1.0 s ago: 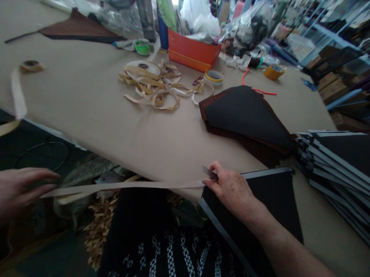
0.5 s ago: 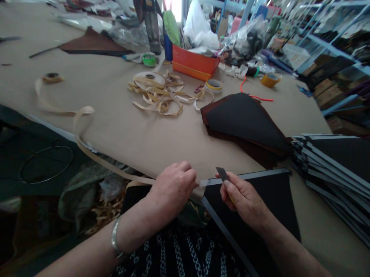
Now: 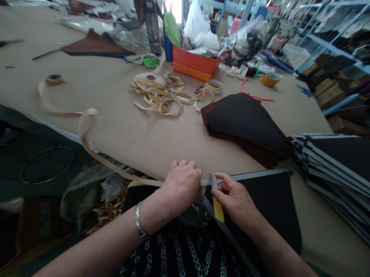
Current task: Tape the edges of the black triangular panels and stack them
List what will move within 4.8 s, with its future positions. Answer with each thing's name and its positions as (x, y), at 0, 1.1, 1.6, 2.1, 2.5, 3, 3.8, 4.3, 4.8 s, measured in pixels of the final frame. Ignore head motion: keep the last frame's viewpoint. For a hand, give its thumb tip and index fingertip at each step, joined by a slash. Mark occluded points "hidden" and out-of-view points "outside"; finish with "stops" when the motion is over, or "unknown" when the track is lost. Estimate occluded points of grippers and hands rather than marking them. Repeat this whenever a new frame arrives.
yellow-handled blade: (217, 200) (301, 200) (324, 207) outside outside (276, 154) (277, 202) (295, 202) (320, 203)
beige tape strip: (205, 182) (192, 155) (191, 156) (190, 156) (191, 157) (190, 156) (244, 200) (246, 198) (246, 190)
black triangular panel: (260, 215) (253, 215) (254, 201) outside stops
black triangular panel: (244, 121) (244, 121) (244, 121) (244, 121) (242, 115) (247, 116) (252, 161) stops
left hand: (198, 181)/(196, 183) (190, 158)/(185, 162) unknown
right hand: (214, 190)/(210, 177) (298, 194)/(293, 198) (308, 200)/(306, 204) outside (271, 144)/(265, 136) (281, 149)/(272, 144) (262, 208)/(255, 200) (279, 203)/(283, 207) (309, 205)/(308, 209)

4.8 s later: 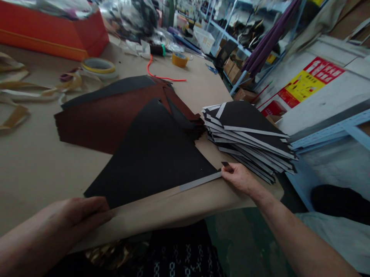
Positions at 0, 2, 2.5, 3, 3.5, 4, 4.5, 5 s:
yellow-handled blade: (228, 167) (214, 171) (129, 230) (104, 214) (109, 235) (112, 241) (118, 231) (200, 150)
beige tape strip: (165, 193) (18, 243) outside (10, 249) (81, 224) (79, 226) (77, 232) (101, 186)
black triangular panel: (153, 158) (153, 158) (153, 158) (153, 158) (153, 158) (153, 158) (153, 158) (166, 155)
right hand: (222, 173)/(223, 177) (205, 182)/(210, 183) (135, 218)/(115, 225) (104, 219)/(102, 217) (97, 224)/(93, 218) (98, 226)/(92, 212) (109, 217)/(104, 198) (194, 156)/(198, 154)

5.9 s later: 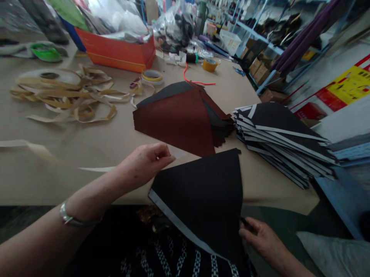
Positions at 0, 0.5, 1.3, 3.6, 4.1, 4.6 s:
yellow-handled blade: (249, 226) (215, 173) (243, 144) (242, 146) (164, 191) (169, 174)
beige tape strip: (178, 156) (198, 186) (191, 169) (101, 202) (103, 191) (120, 189)
black triangular panel: (205, 200) (207, 193) stops
left hand: (174, 158)/(167, 163) (193, 190)/(183, 196) (169, 180)/(158, 192) unknown
right hand: (241, 226)/(243, 232) (204, 185)/(203, 182) (238, 151)/(240, 153) (236, 151)/(236, 150) (167, 188)/(161, 182) (165, 180)/(163, 176)

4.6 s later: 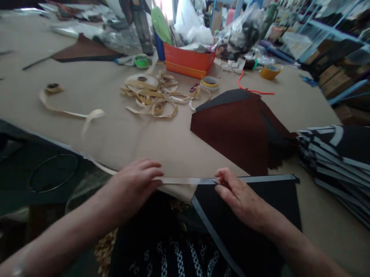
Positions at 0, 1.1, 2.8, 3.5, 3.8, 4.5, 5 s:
yellow-handled blade: (220, 182) (208, 204) outside hidden hidden hidden (316, 168)
beige tape strip: (176, 181) (195, 181) (183, 154) (184, 155) (183, 155) (155, 139) (233, 200)
black triangular panel with brown back: (237, 132) (237, 132) (237, 132) (233, 132) (231, 132) (242, 160) (248, 168)
left hand: (165, 181)/(169, 178) (188, 180)/(183, 186) (178, 157)/(177, 159) (180, 157)/(176, 162) (180, 156)/(176, 163) (157, 140)/(158, 146) (227, 200)/(218, 209)
right hand: (216, 188)/(213, 182) (203, 187)/(198, 177) outside (256, 119)/(261, 123) (252, 111)/(254, 112) (293, 152)/(282, 157) (300, 171)/(291, 162)

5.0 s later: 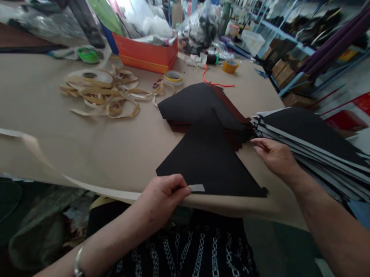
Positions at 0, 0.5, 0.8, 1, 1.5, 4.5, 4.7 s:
yellow-handled blade: (261, 145) (226, 181) (264, 174) (271, 179) (266, 184) (178, 181) (174, 179)
beige tape strip: (195, 188) (211, 193) (218, 189) (217, 189) (213, 190) hidden (127, 187)
left hand: (189, 189)/(182, 200) (206, 193)/(197, 203) (195, 194)/(185, 205) (186, 190)/(176, 200) unknown
right hand: (251, 150)/(245, 145) (217, 191)/(220, 195) (253, 183)/(256, 188) (265, 184)/(270, 190) (264, 189)/(266, 195) (167, 176)/(164, 177) (171, 180)/(170, 189)

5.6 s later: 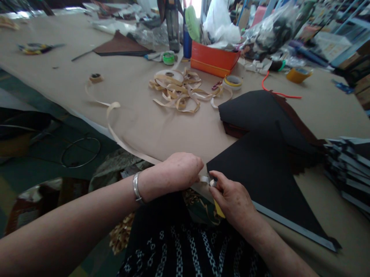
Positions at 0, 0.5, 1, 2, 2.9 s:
yellow-handled blade: (217, 202) (241, 192) (299, 170) (309, 210) (291, 201)
beige tape strip: (203, 178) (213, 187) (224, 186) (239, 200) (268, 205)
black triangular panel with brown back: (266, 177) (266, 177) (258, 173) (260, 197) (294, 240)
left hand: (198, 175)/(193, 177) (208, 185)/(199, 191) (221, 182)/(213, 188) (236, 198)/(222, 202) (269, 208)/(250, 212)
right hand: (213, 187)/(209, 174) (237, 183)/(232, 171) (289, 172)/(292, 174) (298, 215)/(299, 223) (273, 207)/(276, 213)

